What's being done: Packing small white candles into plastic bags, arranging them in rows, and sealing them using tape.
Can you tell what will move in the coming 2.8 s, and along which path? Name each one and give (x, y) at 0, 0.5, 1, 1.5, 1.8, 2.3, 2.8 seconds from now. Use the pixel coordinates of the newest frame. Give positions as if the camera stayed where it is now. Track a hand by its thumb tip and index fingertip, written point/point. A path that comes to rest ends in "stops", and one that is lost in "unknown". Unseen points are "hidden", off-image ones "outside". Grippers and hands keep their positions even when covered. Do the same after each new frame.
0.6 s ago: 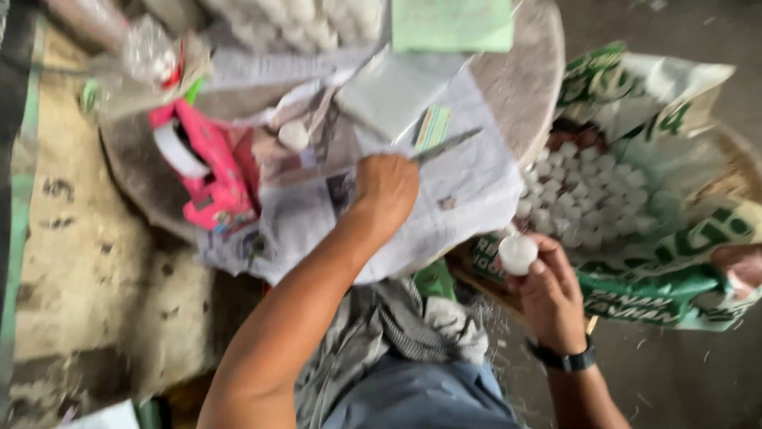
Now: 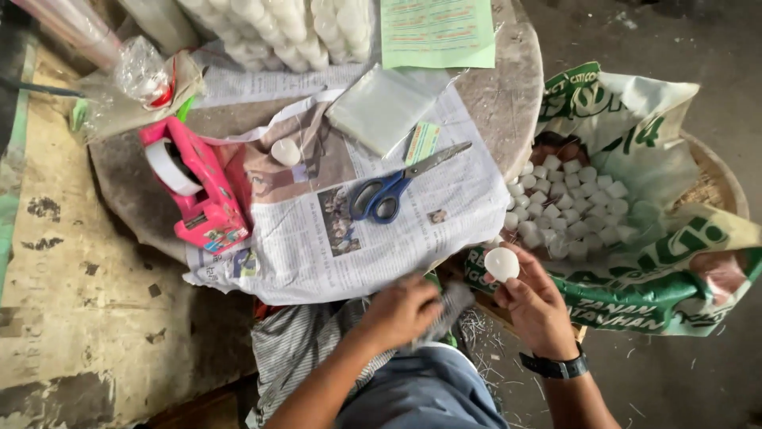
small white candle: (501, 263) (468, 297) (504, 291) (496, 299) (490, 289) (499, 291) hidden
grey striped cloth: (443, 310) (447, 264) (457, 295) (474, 302) (463, 277) (474, 278) (457, 271)
left hand: (439, 306)/(431, 305) (437, 253)/(435, 257) (450, 299)/(452, 294) (469, 318)/(466, 303) (460, 287)/(459, 270) (465, 294)/(468, 273) (464, 297)/(459, 250)
right hand: (512, 282)/(504, 247) (478, 315)/(475, 285) (527, 293)/(501, 282) (516, 291)/(487, 292) (503, 299)/(496, 282) (518, 292)/(498, 282) (455, 300)/(484, 248)

